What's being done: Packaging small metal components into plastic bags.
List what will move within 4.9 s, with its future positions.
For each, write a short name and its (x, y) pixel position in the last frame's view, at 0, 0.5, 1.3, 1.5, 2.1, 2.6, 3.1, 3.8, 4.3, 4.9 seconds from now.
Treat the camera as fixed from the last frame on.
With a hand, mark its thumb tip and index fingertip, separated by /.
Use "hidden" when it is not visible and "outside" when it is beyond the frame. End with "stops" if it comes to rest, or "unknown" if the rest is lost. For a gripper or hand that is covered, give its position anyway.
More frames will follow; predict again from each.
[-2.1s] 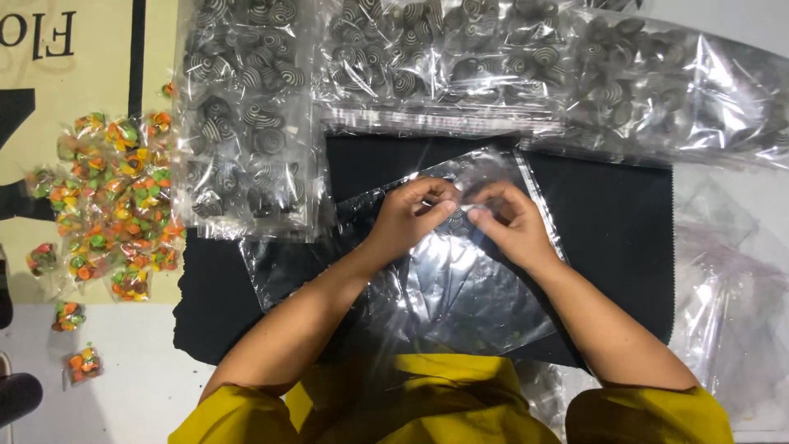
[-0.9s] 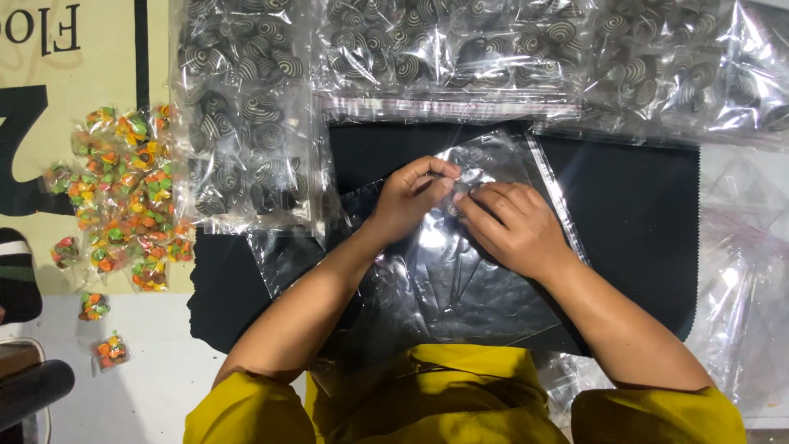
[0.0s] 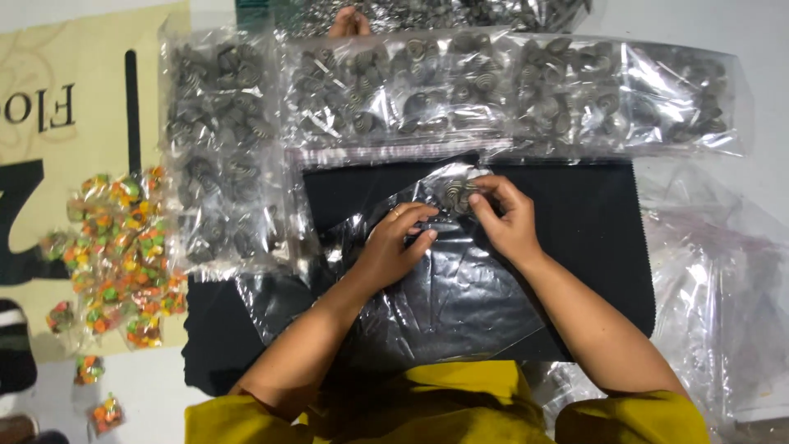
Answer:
large clear plastic bag: (394, 265) (403, 281) (385, 303) (405, 311) (449, 282) (460, 293) (443, 292) (446, 295) (421, 301) (415, 299)
small packet of dark spiral pieces: (459, 195) (455, 193) (537, 281) (560, 278) (639, 298) (624, 299) (597, 315) (565, 296) (532, 282) (514, 281)
left hand: (433, 233)/(438, 213) (443, 268)/(444, 237) (436, 311)/(451, 268) (488, 307)/(480, 267) (559, 314)/(555, 283) (551, 285)/(547, 278) (553, 302)/(550, 293) (567, 308)/(558, 301) (538, 346)/(524, 291) (559, 363)/(562, 290)
right hand: (474, 196)/(474, 183) (474, 194)/(473, 182) (556, 273)/(554, 264) (576, 270)/(573, 268) (643, 300)/(642, 306) (631, 298)/(630, 302) (603, 312)/(618, 299) (578, 311)/(563, 307) (555, 331)/(534, 307) (536, 345)/(524, 315)

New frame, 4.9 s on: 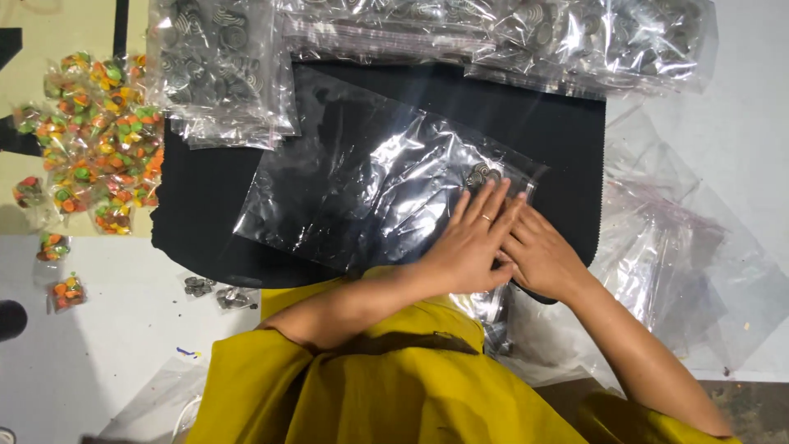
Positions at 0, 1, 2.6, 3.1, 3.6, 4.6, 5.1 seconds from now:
large clear plastic bag: (388, 185) (394, 199) (398, 201) (418, 186) (324, 208) (370, 191) (390, 183)
small packet of dark spiral pieces: (482, 179) (434, 167) (349, 101) (338, 97) stops
left hand: (509, 267)/(523, 195) (523, 255)/(558, 246) (505, 257)/(525, 218) (400, 171)/(387, 134) (276, 242)/(277, 217) (218, 343)/(204, 322) (202, 345)/(191, 350)
right hand: (492, 254)/(486, 226) (460, 220)/(445, 189) (384, 161)/(364, 120) (557, 243)/(536, 207) (469, 250)/(439, 236) (366, 271)/(356, 265) (357, 274)/(348, 267)

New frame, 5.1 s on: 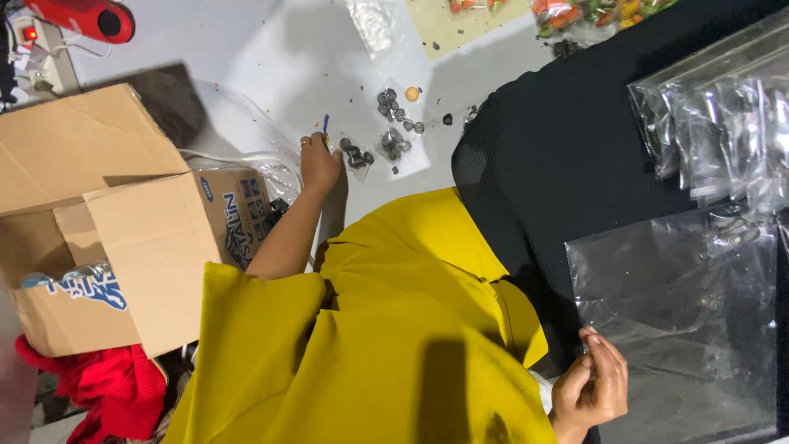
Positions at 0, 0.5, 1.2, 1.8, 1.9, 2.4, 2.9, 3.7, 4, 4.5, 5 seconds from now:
large clear plastic bag: (684, 333) (682, 332) (679, 340) (679, 340) (679, 340) (679, 340) (679, 340) (679, 340) (679, 340) (666, 334) (651, 323)
small packet of dark spiral pieces: (355, 155) (352, 150) (420, 140) (578, 291) (580, 302) (603, 310) (610, 312) (624, 335) (609, 332) outside outside
left hand: (336, 148)/(324, 137) (335, 135)/(337, 126) (438, 168)/(428, 106) (561, 336)/(610, 265) (583, 336)/(615, 295) (597, 338)/(633, 304) (625, 322)/(641, 312) (619, 303)/(629, 304) (610, 303)/(615, 309) outside/(685, 436) (659, 426)/(667, 422)
right hand: (594, 355)/(592, 340) (591, 360)/(589, 344) (526, 302)/(536, 278) (594, 309)/(602, 307) (625, 319)/(633, 311) (638, 328)/(645, 327) (630, 331)/(636, 327) (613, 371)/(655, 353) (614, 358)/(636, 354) outside outside

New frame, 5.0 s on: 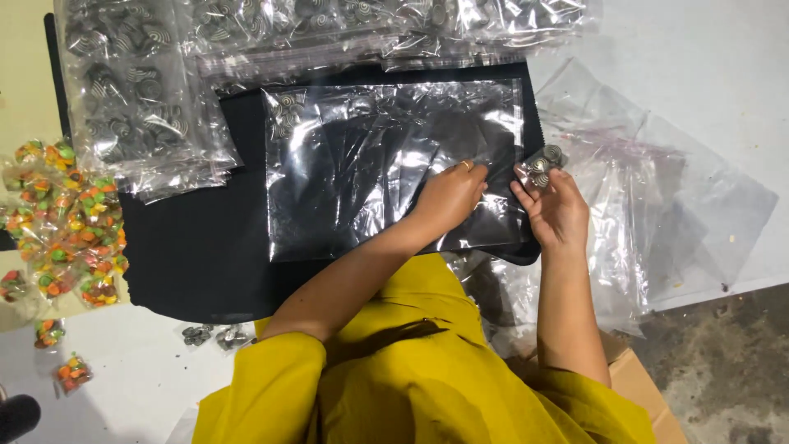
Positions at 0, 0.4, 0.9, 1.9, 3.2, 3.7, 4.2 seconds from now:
large clear plastic bag: (397, 169) (402, 177) (390, 183) (369, 184) (362, 204) (362, 204) (357, 209)
small packet of dark spiral pieces: (541, 168) (520, 183) (397, 183) (268, 169) (247, 194) stops
small packet of dark spiral pieces: (197, 334) (197, 334) (197, 334) (197, 334) (197, 334) (192, 329) (212, 321)
left hand: (481, 189)/(480, 181) (474, 202)/(469, 200) (469, 222)/(461, 217) (465, 222)/(465, 209) (259, 280)/(253, 262) (219, 314)/(192, 319) (210, 323)/(201, 319)
right hand: (553, 172)/(556, 178) (531, 187)/(538, 174) (409, 183)/(414, 174) (321, 207)/(296, 176) unknown

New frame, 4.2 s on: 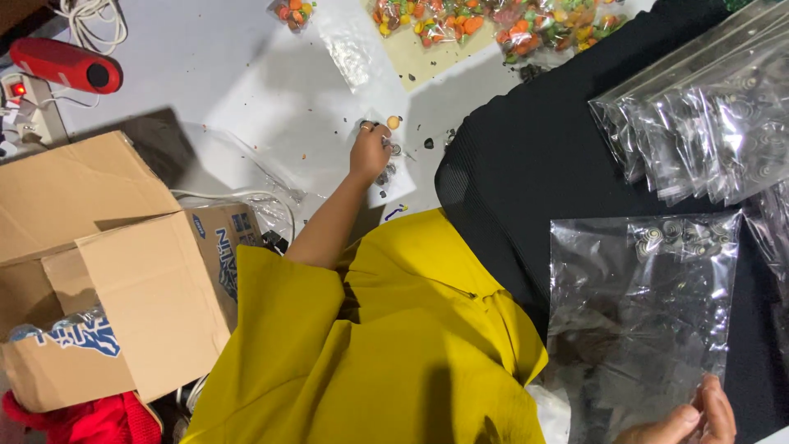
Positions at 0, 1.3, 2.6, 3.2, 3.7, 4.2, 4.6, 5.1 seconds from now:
small packet of dark spiral pieces: (382, 142) (491, 296) (518, 314) (507, 307) (503, 314) (497, 306) stops
left hand: (387, 145)/(389, 135) (516, 321)/(538, 264) (450, 160)/(460, 127) (415, 151)/(425, 145) (463, 159)/(464, 136) (425, 144)/(415, 113) (395, 146)/(398, 119) (376, 125)/(381, 117)
right hand: (695, 407)/(713, 390) (471, 294)/(527, 248) (503, 314)/(524, 288) (492, 308)/(512, 283) (488, 314)/(510, 289) (484, 309)/(505, 283) stops

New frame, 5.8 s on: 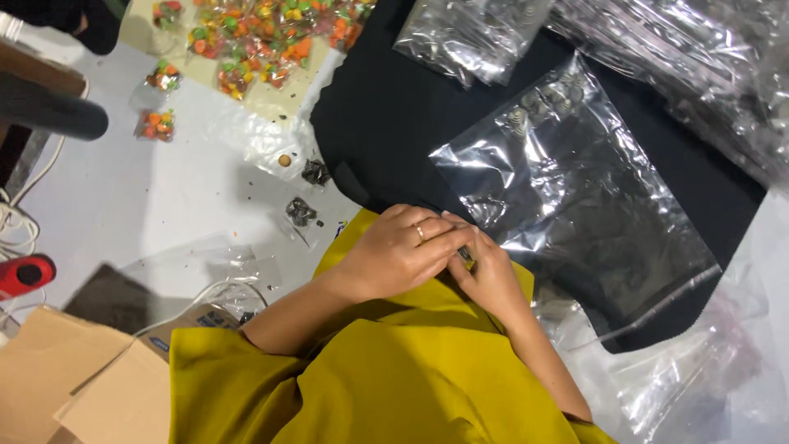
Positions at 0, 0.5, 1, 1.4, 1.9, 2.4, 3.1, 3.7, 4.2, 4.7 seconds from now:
large clear plastic bag: (577, 197) (577, 197) (577, 197) (577, 197) (577, 197) (577, 197) (568, 195) (549, 203) (567, 208) (579, 213)
small packet of dark spiral pieces: (467, 252) (477, 249) (486, 244) (483, 244) (468, 255) (489, 247) (635, 294) (715, 318) (692, 301) (579, 234)
left hand: (451, 246)/(468, 233) (472, 246)/(472, 235) (485, 239)/(486, 226) (482, 224)/(486, 220) (473, 227)/(484, 222) (494, 265)/(501, 233) (602, 251)/(616, 231) (631, 285)/(633, 274) (674, 263)/(675, 258) (711, 297)/(708, 289)
right hand: (445, 251)/(445, 224) (449, 267)/(464, 243) (500, 243)/(504, 240) (506, 238)/(509, 235) (467, 274)/(484, 248) (495, 258)/(508, 247) (642, 295)/(659, 288) (736, 327)/(742, 329) (704, 320)/(705, 323) (603, 246)/(615, 226)

